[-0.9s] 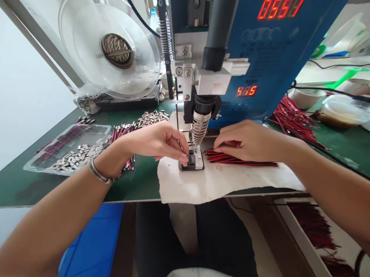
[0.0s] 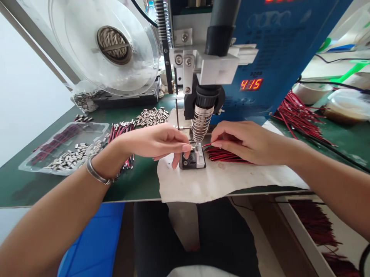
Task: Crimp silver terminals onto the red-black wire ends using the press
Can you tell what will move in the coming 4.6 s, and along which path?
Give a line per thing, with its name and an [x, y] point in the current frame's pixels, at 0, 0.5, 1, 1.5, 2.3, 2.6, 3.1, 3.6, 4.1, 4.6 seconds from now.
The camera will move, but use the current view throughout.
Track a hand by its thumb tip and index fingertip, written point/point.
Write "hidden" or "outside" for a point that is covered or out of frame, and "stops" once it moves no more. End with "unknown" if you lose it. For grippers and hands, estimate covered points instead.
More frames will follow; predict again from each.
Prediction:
left hand: [196, 153]/[185, 163] [196, 152]/[182, 162] [198, 151]/[181, 160] [196, 150]/[181, 161] [196, 149]/[179, 159] [196, 149]/[179, 159] [195, 149]/[179, 162] stops
right hand: [213, 143]/[213, 146] [211, 147]/[213, 151] [210, 145]/[209, 149] [209, 146]/[209, 152] [208, 146]/[209, 150] stops

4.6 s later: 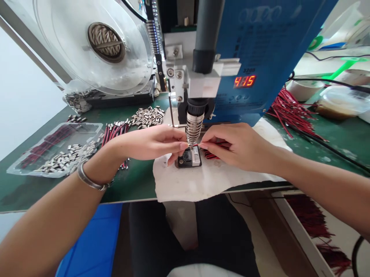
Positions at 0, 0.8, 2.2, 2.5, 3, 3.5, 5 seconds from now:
left hand: [191, 147]/[176, 162] [191, 148]/[176, 161] [190, 149]/[178, 166] [190, 150]/[175, 166] [184, 149]/[153, 146] [185, 149]/[159, 149] [186, 151]/[160, 145]

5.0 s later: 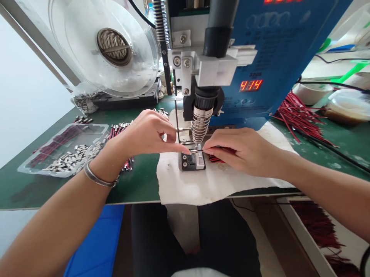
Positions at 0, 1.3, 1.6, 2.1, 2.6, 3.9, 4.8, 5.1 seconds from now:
left hand: [190, 153]/[164, 147] [190, 152]/[164, 147] [190, 152]/[165, 147] [188, 150]/[167, 149] [175, 140]/[161, 147] [120, 144]/[101, 150] [89, 157]/[83, 159] [93, 151]/[78, 151]
right hand: [208, 149]/[205, 157] [207, 149]/[204, 155] [209, 150]/[209, 154] [209, 149]/[210, 156] [209, 152]/[209, 158] [218, 182]/[232, 190] [222, 149]/[222, 151] [219, 155]/[216, 156]

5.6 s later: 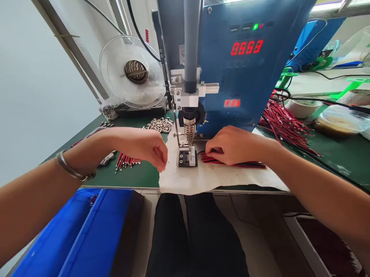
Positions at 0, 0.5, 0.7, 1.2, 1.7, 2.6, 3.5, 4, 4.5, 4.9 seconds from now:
small silver terminal: [138, 153] [176, 165] [176, 164] [184, 152] [184, 146] [186, 150] [188, 148] stops
red-black wire pair: hidden hidden [218, 147] [218, 144] [218, 145] [214, 144] [213, 144] stops
left hand: [162, 170]/[162, 172] [172, 168]/[169, 171] [173, 169]/[173, 168] [184, 157]/[180, 161] [183, 152]/[175, 159] [186, 155]/[170, 155] [191, 149]/[173, 152] stops
right hand: [210, 153]/[211, 159] [206, 150]/[208, 155] [205, 151]/[209, 155] [203, 148]/[202, 152] [204, 151]/[206, 155] [198, 153]/[205, 158] [198, 149]/[202, 156] [196, 151]/[204, 157] stops

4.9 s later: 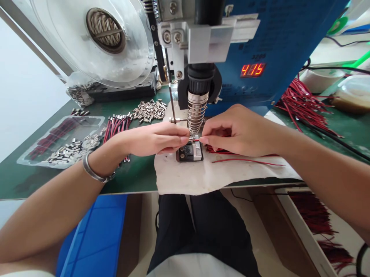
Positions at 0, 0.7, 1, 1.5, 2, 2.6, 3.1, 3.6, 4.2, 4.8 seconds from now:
left hand: [192, 141]/[171, 146] [195, 143]/[170, 145] [192, 141]/[173, 147] [193, 143]/[173, 145] [191, 143]/[173, 145] [191, 143]/[174, 146] [192, 145]/[172, 145] [191, 143]/[172, 147] [190, 150]/[174, 154] [190, 147]/[172, 154]
right hand: [200, 142]/[212, 150] [200, 140]/[212, 149] [200, 140]/[209, 150] [200, 141]/[209, 150] [200, 139]/[208, 150] [199, 139]/[208, 150] [200, 139]/[207, 150] [199, 141]/[206, 149] [200, 143]/[204, 148] [203, 144]/[200, 151]

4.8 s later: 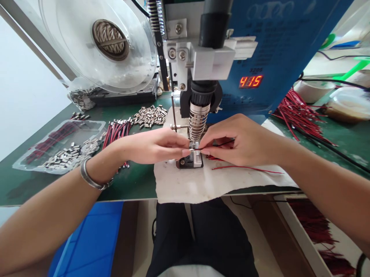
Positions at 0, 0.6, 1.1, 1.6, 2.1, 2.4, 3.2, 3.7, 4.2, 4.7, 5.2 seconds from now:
left hand: [191, 153]/[173, 160] [190, 154]/[174, 160] [189, 152]/[174, 160] [187, 152]/[171, 157] [188, 154]/[162, 152] [184, 151]/[150, 144] [186, 153]/[160, 144] [187, 151]/[162, 146] [185, 152]/[163, 146] stops
right hand: [203, 151]/[201, 158] [206, 149]/[203, 155] [206, 147]/[202, 157] stops

